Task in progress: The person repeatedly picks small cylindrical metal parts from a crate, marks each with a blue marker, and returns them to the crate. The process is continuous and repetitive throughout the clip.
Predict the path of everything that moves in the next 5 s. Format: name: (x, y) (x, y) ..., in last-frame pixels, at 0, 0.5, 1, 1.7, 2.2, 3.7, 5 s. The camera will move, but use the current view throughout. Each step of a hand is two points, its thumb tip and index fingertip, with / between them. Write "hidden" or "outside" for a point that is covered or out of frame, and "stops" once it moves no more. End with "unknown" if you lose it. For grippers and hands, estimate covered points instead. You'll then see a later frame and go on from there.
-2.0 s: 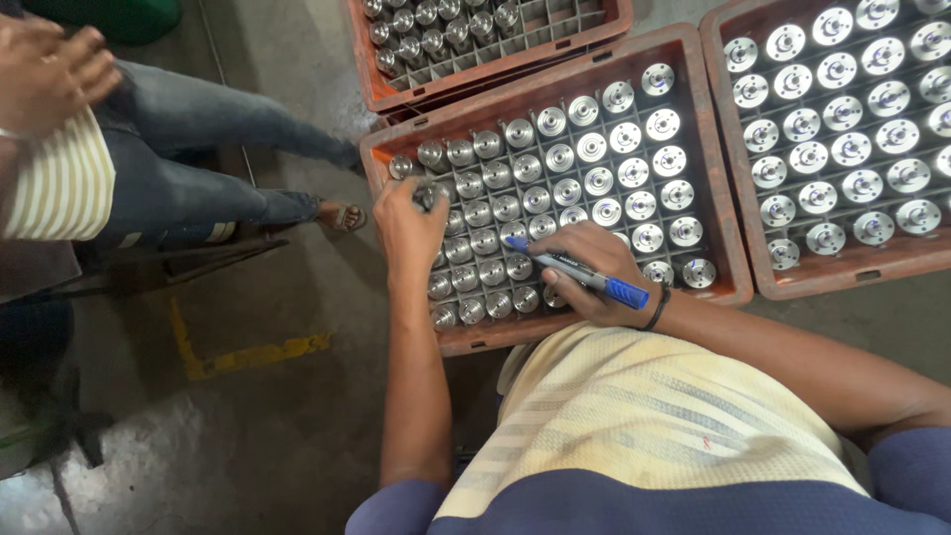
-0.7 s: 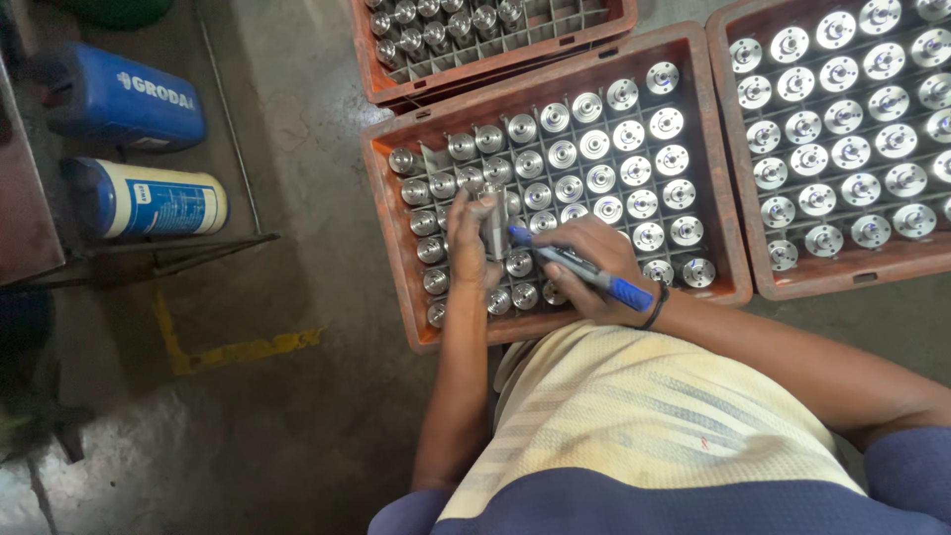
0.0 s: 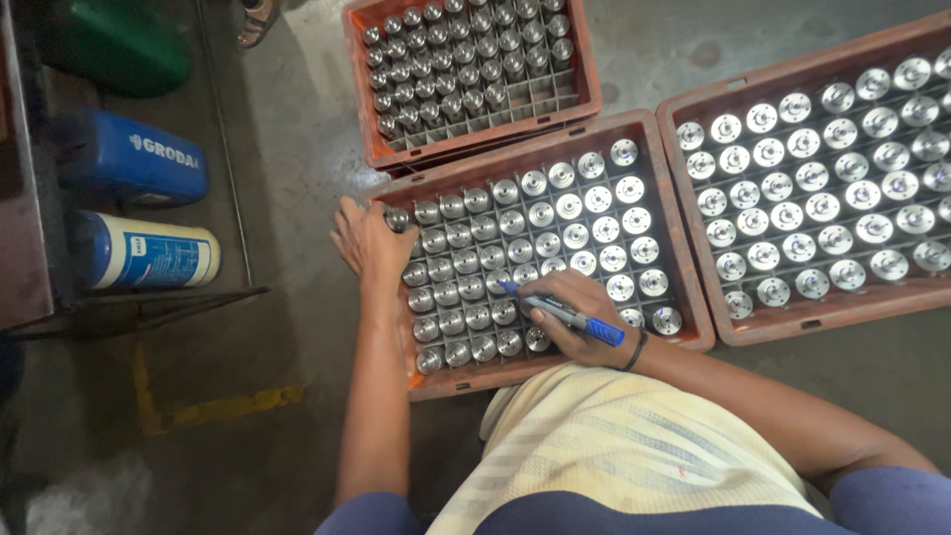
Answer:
blue and grey marker: (565, 314) (546, 326) (555, 321) (586, 295) (813, 262) (825, 253) (816, 249)
shiny metal cylinder: (397, 220) (430, 249) (487, 273) (400, 217) (407, 207) stops
shiny metal cylinder: (612, 257) (612, 257) (612, 257) (612, 257) (612, 257) (634, 246) hidden
shiny metal cylinder: (643, 250) (643, 250) (643, 250) (643, 250) (643, 250) (643, 250) (664, 235)
left hand: (416, 229)/(388, 212) (399, 217)/(423, 209) (475, 234)/(460, 225) (406, 226)/(389, 211) (625, 270)/(603, 250) (653, 249)/(634, 229) (677, 240)/(652, 220)
right hand: (535, 313)/(526, 295) (519, 323)/(507, 307) (528, 323)/(516, 305) (555, 289)/(548, 271) (780, 245)/(766, 228) stops

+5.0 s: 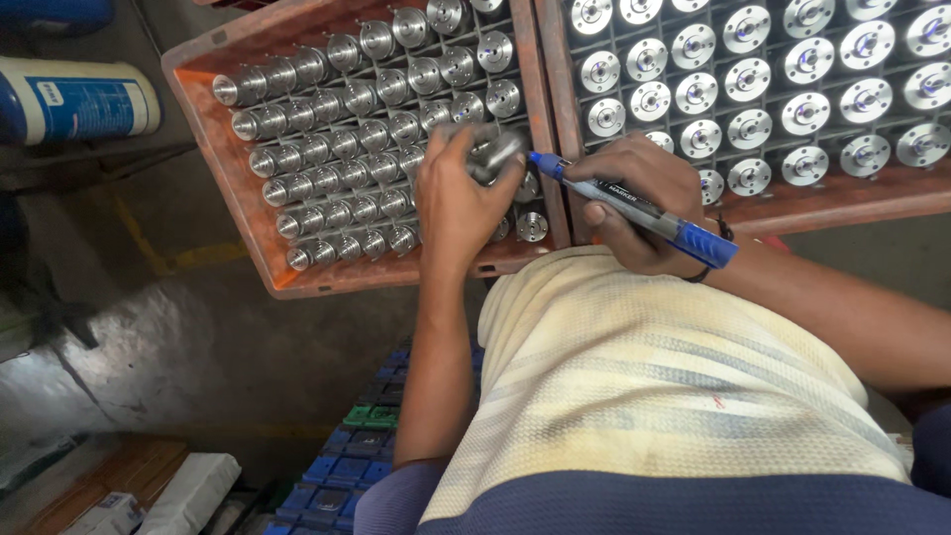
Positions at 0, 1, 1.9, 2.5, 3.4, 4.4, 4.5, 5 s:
blue and grey marker: (632, 208) (592, 224) (627, 198) (597, 228) (619, 198) (597, 207) (602, 199) (608, 197)
shiny metal cylinder: (467, 108) (484, 151) hidden hidden (464, 113) stops
shiny metal cylinder: (502, 98) (502, 98) (467, 104) (490, 149) (497, 98) stops
shiny metal cylinder: (458, 65) (458, 65) (458, 65) (458, 65) (442, 69) (467, 118) (442, 83) (444, 77)
shiny metal cylinder: (495, 52) (495, 52) (495, 52) (495, 52) (495, 52) (495, 52) (495, 52) (458, 59)
left hand: (517, 160)/(491, 130) (479, 117)/(479, 98) (486, 112)/(458, 77) (482, 111)/(483, 93) (455, 83)/(429, 65) (454, 82)/(465, 72) (465, 80)/(427, 48) (480, 59)/(444, 22)
right hand: (587, 202)/(580, 172) (540, 223)/(529, 205) (578, 192)/(567, 166) (554, 222)/(546, 202) (576, 196)/(565, 167) (551, 205)/(543, 180) (558, 194)/(549, 169) (561, 194)/(550, 166)

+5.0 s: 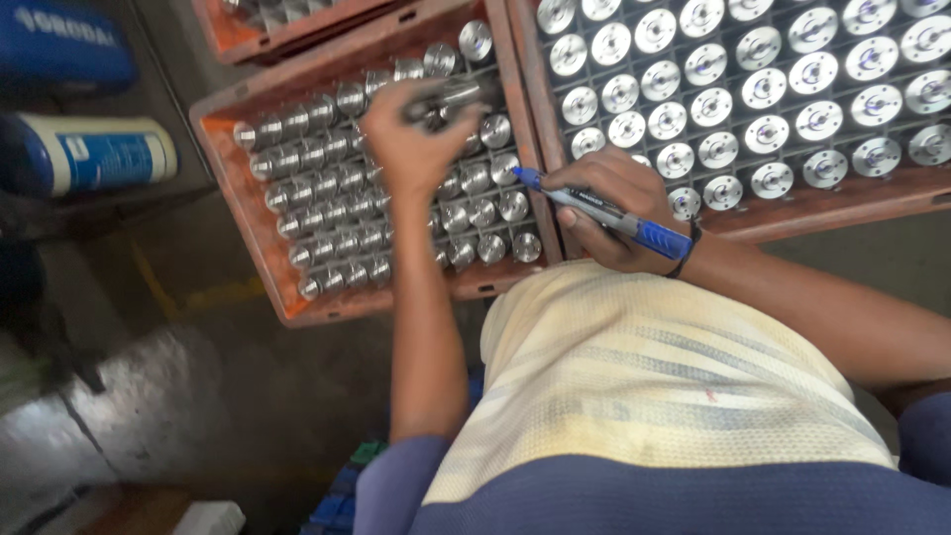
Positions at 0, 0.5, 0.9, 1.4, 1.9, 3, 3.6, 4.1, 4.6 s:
blue and grey marker: (603, 211) (587, 232) (588, 231) (590, 212) (567, 225) (591, 209) (587, 215) (594, 198) (601, 206)
shiny metal cylinder: (461, 98) (482, 155) (481, 144) (484, 91) stops
shiny metal cylinder: (440, 59) (440, 59) (440, 59) (437, 63) (476, 154) hidden (441, 61) stops
shiny metal cylinder: (474, 40) (474, 40) (474, 40) (474, 40) (474, 40) (464, 43) (485, 146) (458, 64) (474, 40)
left hand: (481, 96)/(448, 66) (445, 118)/(487, 110) (461, 110)/(479, 100) (457, 69)/(415, 44) (449, 122)/(485, 114) (477, 45)/(449, 18) (450, 106)/(486, 101) (453, 64)/(449, 50) (475, 204)/(458, 196)
right hand: (560, 210)/(549, 186) (540, 225)/(534, 210) (547, 222)/(539, 205) (551, 212)/(543, 187) (523, 231)/(513, 212) (554, 206)/(542, 182) (543, 219)/(534, 195) (557, 198)/(546, 174) (563, 203)/(555, 178)

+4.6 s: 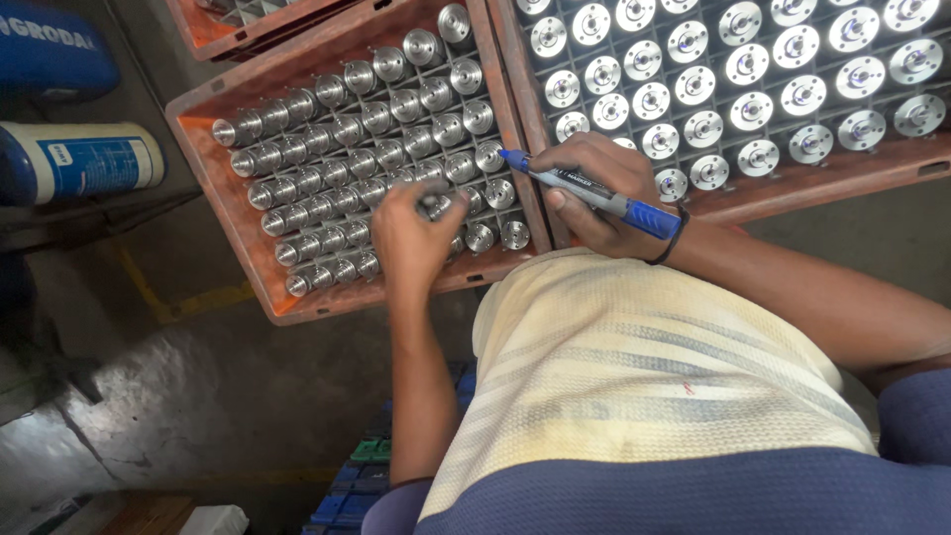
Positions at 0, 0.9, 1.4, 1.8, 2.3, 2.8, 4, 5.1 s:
blue and grey marker: (590, 192) (563, 259) (591, 244) (611, 244) (587, 262) (601, 255) (578, 260) (573, 262)
shiny metal cylinder: (465, 201) (462, 210) (467, 220) hidden hidden hidden hidden hidden
shiny metal cylinder: (499, 193) (499, 193) (499, 193) (481, 206) (482, 194) (488, 200) (505, 190) (505, 190)
shiny metal cylinder: (478, 238) (478, 238) (478, 238) (478, 238) hidden hidden (472, 215) hidden
shiny metal cylinder: (514, 235) (514, 235) (514, 235) (514, 235) (514, 235) (514, 235) hidden (479, 202)
left hand: (463, 196)/(446, 188) (439, 165)/(468, 145) (488, 229)/(464, 190) (494, 214)/(473, 180) (445, 161)/(491, 151) (500, 207)/(483, 182) (458, 188)/(463, 161) (445, 152)/(487, 148)
right hand: (551, 190)/(542, 165) (522, 264)/(513, 248) (553, 242)/(544, 220) (564, 243)/(558, 219) (541, 266)/(533, 251) (558, 254)/(549, 231) (534, 275)/(525, 260) (537, 265)/(527, 244)

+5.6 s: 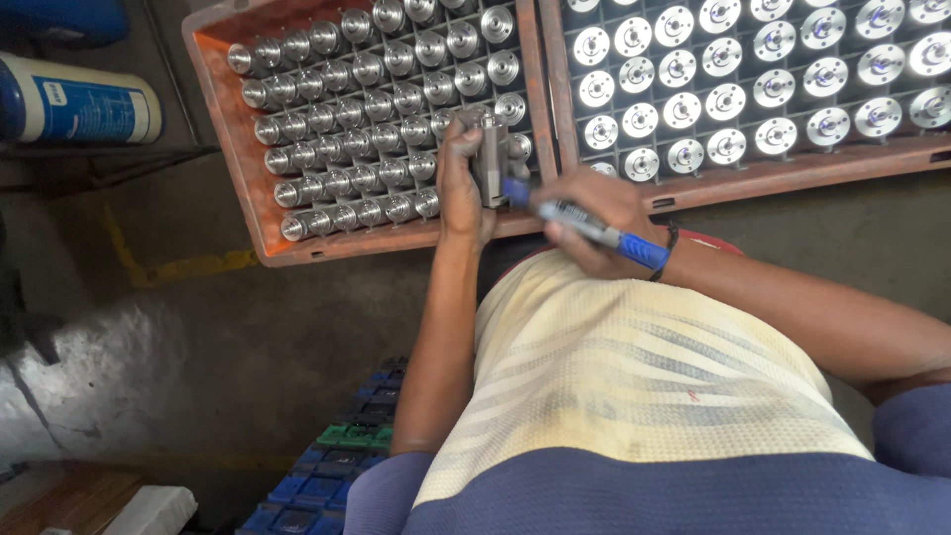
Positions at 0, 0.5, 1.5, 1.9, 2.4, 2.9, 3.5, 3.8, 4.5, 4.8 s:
blue and grey marker: (585, 224) (593, 191) hidden hidden hidden outside outside outside (188, 294) (310, 282)
red crate of metal cylinders: (371, 108) (371, 108) (220, 91) (159, 79) (53, 55) outside outside outside hidden hidden
shiny metal cylinder: (492, 160) (509, 190) hidden hidden hidden hidden hidden hidden hidden hidden
left hand: (474, 120)/(489, 102) (395, 169)/(381, 155) (166, 184)/(193, 145) (82, 86)/(134, 71) (6, 61)/(38, 65) outside outside outside (165, 188)/(169, 169) (278, 208)/(292, 195)
right hand: (546, 228)/(539, 206) (556, 181)/(550, 159) (185, 168)/(197, 146) outside outside outside outside outside (175, 247)/(194, 263) (302, 234)/(319, 236)

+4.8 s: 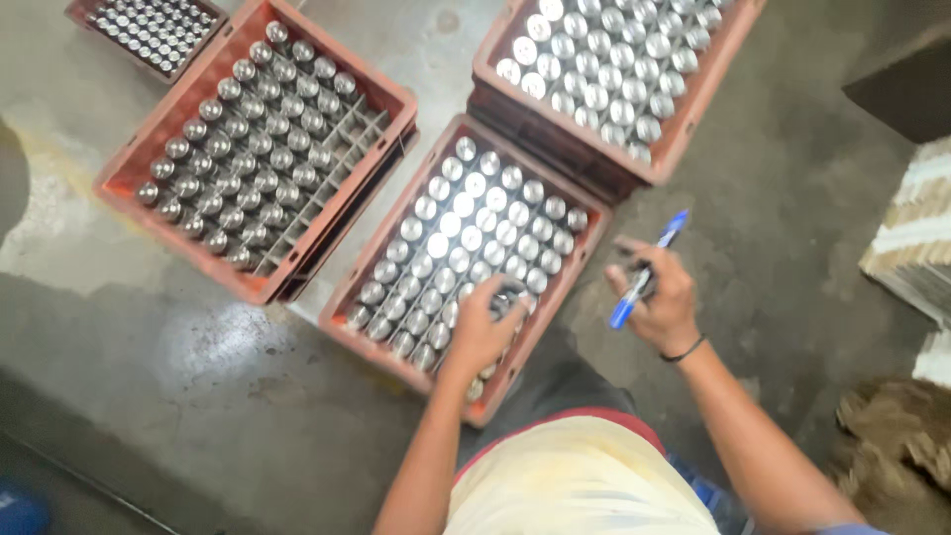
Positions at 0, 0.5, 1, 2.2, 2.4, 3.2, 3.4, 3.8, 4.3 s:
blue and grey marker: (648, 270) (639, 178) (694, 126) (638, 95) (620, 89) (634, 146) (624, 226) (624, 205) (612, 334)
red crate of drilled metal cylinders: (617, 62) (616, 53) (583, 149) (515, 204) (500, 206) (504, 237) stops
shiny drilled metal cylinder: hidden hidden hidden (477, 336) (469, 341) (444, 379) (444, 379) (448, 399) (487, 351)
left hand: (533, 295)/(525, 284) (592, 122)/(552, 122) (529, 254)/(492, 230) (425, 309)/(397, 309) (415, 320)/(397, 327) (430, 388)/(397, 393) (457, 388)/(429, 393) (459, 411)/(413, 397) (448, 354)/(459, 323)
right hand: (598, 257)/(621, 235) (626, 189)/(619, 171) (647, 147)/(664, 125) (587, 117)/(599, 68) (566, 111)/(574, 61) (620, 152)/(602, 140) (589, 232)/(574, 220) (581, 216)/(571, 205) (579, 358)/(560, 351)

